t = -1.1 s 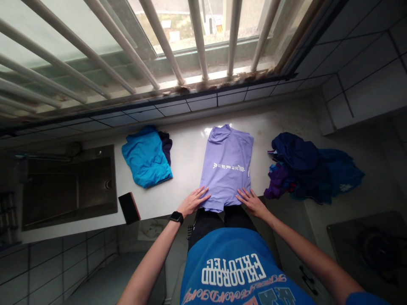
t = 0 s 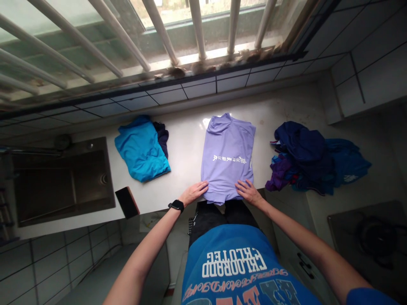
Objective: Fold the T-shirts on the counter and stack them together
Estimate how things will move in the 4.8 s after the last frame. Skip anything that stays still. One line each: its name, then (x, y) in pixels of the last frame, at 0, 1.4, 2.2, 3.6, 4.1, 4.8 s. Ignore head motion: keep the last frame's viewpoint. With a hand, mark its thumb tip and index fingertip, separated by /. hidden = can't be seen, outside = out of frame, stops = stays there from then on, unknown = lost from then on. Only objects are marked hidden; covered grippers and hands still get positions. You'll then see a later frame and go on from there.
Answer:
lavender T-shirt: (228, 159) (226, 150) (226, 150) (182, 154) (138, 146) (144, 145)
left hand: (202, 191)/(209, 190) (216, 153)/(218, 143) (230, 183)/(236, 175) (163, 167)/(164, 162) (142, 169)/(140, 164) (125, 159)/(127, 158)
right hand: (241, 192)/(235, 192) (227, 157)/(223, 147) (245, 176)/(238, 172) (184, 148)/(184, 144) (134, 126)/(125, 111) (160, 157)/(165, 153)

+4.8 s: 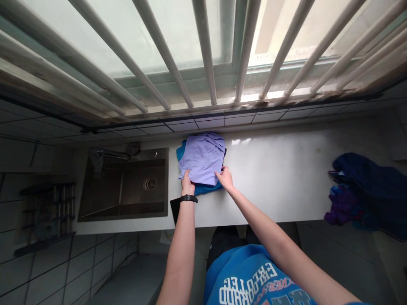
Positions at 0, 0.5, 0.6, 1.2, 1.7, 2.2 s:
lavender T-shirt: (203, 158) (203, 168) stops
left hand: (189, 169)/(189, 168) (195, 189)/(187, 185) (199, 191)/(190, 184) (220, 203)/(219, 192) (221, 186)/(218, 183) (220, 184)/(217, 181)
right hand: (217, 171)/(220, 167) (224, 174)/(224, 169) (228, 178)/(227, 172) (281, 203)/(277, 199) (272, 185)/(270, 186) (273, 194)/(272, 197)

